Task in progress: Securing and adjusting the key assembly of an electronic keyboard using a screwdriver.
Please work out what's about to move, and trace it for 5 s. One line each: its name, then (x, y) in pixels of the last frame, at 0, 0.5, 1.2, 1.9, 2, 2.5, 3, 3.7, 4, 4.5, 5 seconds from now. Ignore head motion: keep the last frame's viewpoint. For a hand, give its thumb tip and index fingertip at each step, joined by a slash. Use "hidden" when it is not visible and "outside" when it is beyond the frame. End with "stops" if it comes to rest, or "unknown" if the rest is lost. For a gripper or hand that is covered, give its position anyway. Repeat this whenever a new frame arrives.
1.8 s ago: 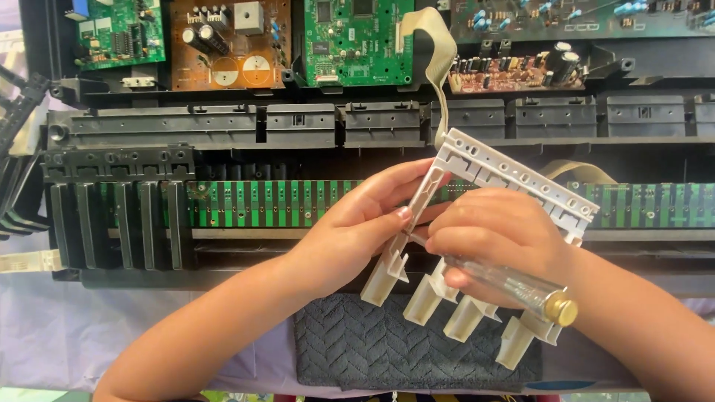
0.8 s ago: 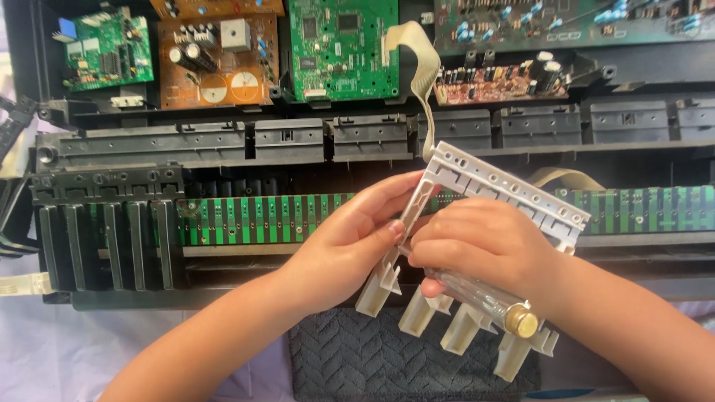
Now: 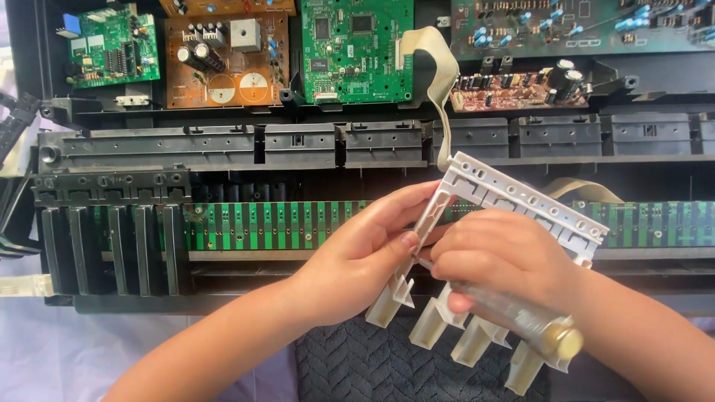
white plastic four-key assembly: (485, 264) (485, 258) (485, 264) (485, 266) (483, 265) (482, 264) (484, 267) (486, 262) (504, 261) (471, 285) (476, 287)
clear-handled screwdriver with brass cap: (497, 306) (529, 309) (493, 301) (501, 310) (509, 319) (516, 335) (477, 321) (575, 292) (621, 236) (594, 237) (655, 250)
left hand: (419, 236)/(442, 188) (416, 232)/(439, 184) (415, 233)/(440, 189) (410, 233)/(437, 193) (411, 233)/(435, 192) (414, 234)/(438, 191) (420, 236)/(441, 195) (418, 235)/(438, 192) (427, 237)/(439, 202) (423, 230)/(447, 202) (423, 232)/(456, 212)
right hand: (453, 307)/(434, 271) (473, 309)/(451, 269) (453, 301)/(436, 265) (458, 307)/(437, 270) (466, 321)/(444, 280) (470, 337)/(449, 292) (430, 325)/(414, 299) (504, 285)/(496, 261) (543, 234)/(539, 219) (529, 251)/(550, 228) (656, 264)/(665, 233)

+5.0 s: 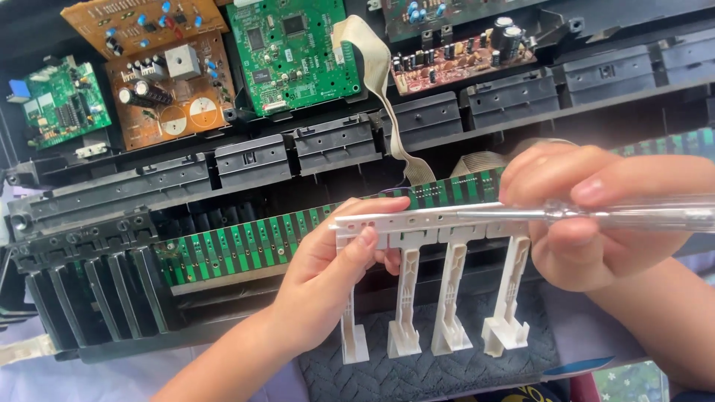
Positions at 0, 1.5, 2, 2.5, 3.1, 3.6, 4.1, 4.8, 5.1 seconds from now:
white plastic four-key assembly: (431, 279) (412, 277) (418, 281) (416, 287) (419, 293) (419, 290) (420, 286) (414, 277) (418, 277)
clear-handled screwdriver with brass cap: (581, 216) (484, 357) (513, 342) (492, 342) (510, 349) (504, 343) (492, 313) (510, 297) (488, 303)
left hand: (369, 234)/(403, 205) (348, 221)/(391, 201) (355, 227)/(396, 207) (356, 230)/(398, 209) (357, 234)/(398, 213) (356, 231)/(397, 210) (353, 223)/(395, 207) (326, 211)/(369, 178) (327, 214)/(371, 180)
right hand: (584, 230)/(588, 197) (454, 330)/(433, 317) (456, 314)/(450, 298) (443, 315)/(447, 299) (448, 321)/(443, 306) (455, 322)/(443, 300) (468, 312)/(450, 306) (491, 315)/(467, 303) (468, 321)/(458, 311)

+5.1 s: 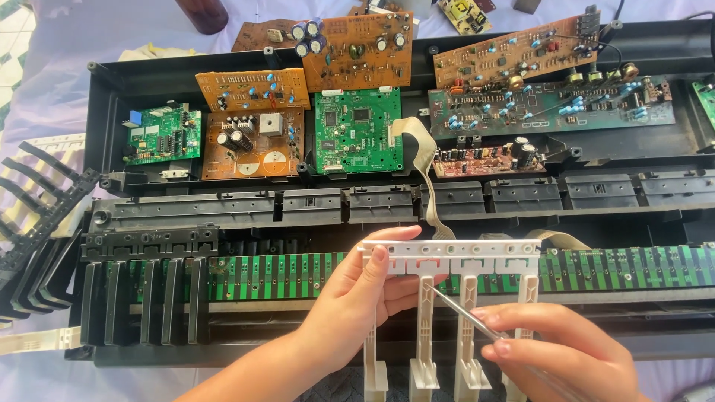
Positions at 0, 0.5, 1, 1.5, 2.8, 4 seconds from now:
clear-handled screwdriver with brass cap: (509, 348) (508, 365) (502, 372) (491, 381) (473, 394) outside
left hand: (382, 251)/(417, 233) (386, 275)/(430, 255) (381, 266)/(424, 247) (375, 260)/(417, 241) (427, 313)/(437, 262) (429, 324)/(434, 268)
right hand: (490, 366)/(484, 351) (499, 386)/(486, 358) (494, 391)/(490, 370) outside/(469, 373) outside/(447, 392) (440, 400)/(445, 366)

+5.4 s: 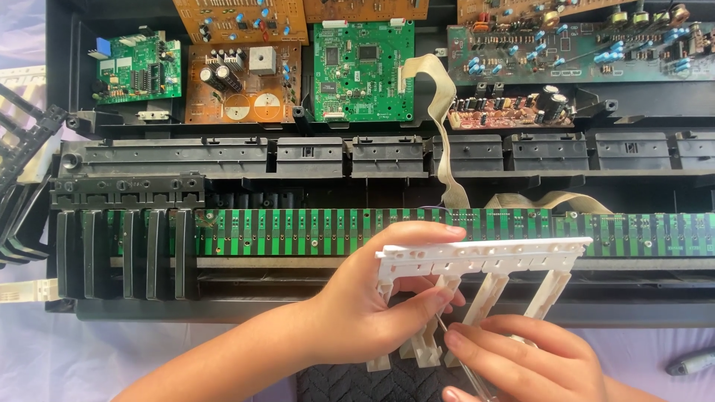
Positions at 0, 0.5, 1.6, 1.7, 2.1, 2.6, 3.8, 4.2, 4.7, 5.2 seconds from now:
right hand: (449, 387)/(440, 373) (444, 381)/(451, 342) (444, 382)/(455, 343) (440, 371)/(447, 333) (437, 385)/(445, 346) (441, 386)/(448, 350) (436, 384)/(446, 350) (438, 376)/(445, 343) (435, 378)/(440, 343) (441, 379)/(445, 348)

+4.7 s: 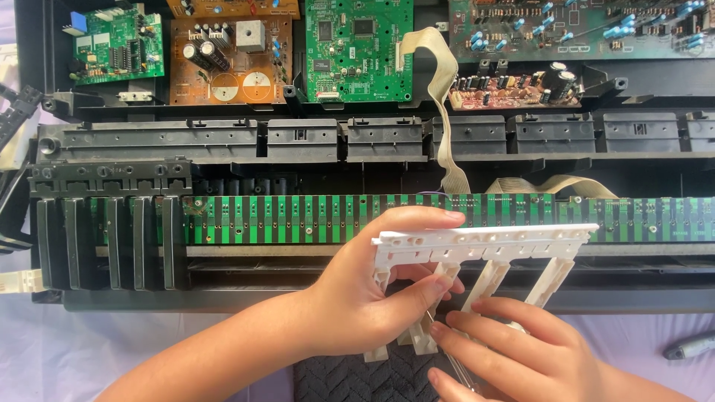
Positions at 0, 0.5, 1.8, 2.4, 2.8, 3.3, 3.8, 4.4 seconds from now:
right hand: (434, 369)/(439, 334) (440, 369)/(445, 338) (437, 367)/(445, 335) (444, 370)/(448, 337) (437, 373)/(444, 338) (426, 368)/(434, 332) (441, 376)/(440, 343) outside/(447, 362)

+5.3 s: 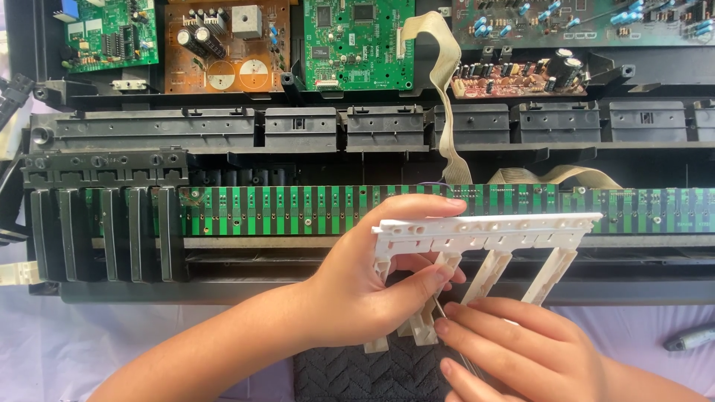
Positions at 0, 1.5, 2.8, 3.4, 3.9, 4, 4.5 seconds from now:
white plastic four-key assembly: (470, 272) (478, 280) stops
clear-handled screwdriver with brass cap: (470, 364) (474, 372) (475, 374) (476, 378) outside outside outside
right hand: (451, 401)/(443, 365) outside/(451, 362) outside/(450, 362) outside/(454, 366) outside/(453, 371) outside/(453, 372) (486, 401)/(464, 356)

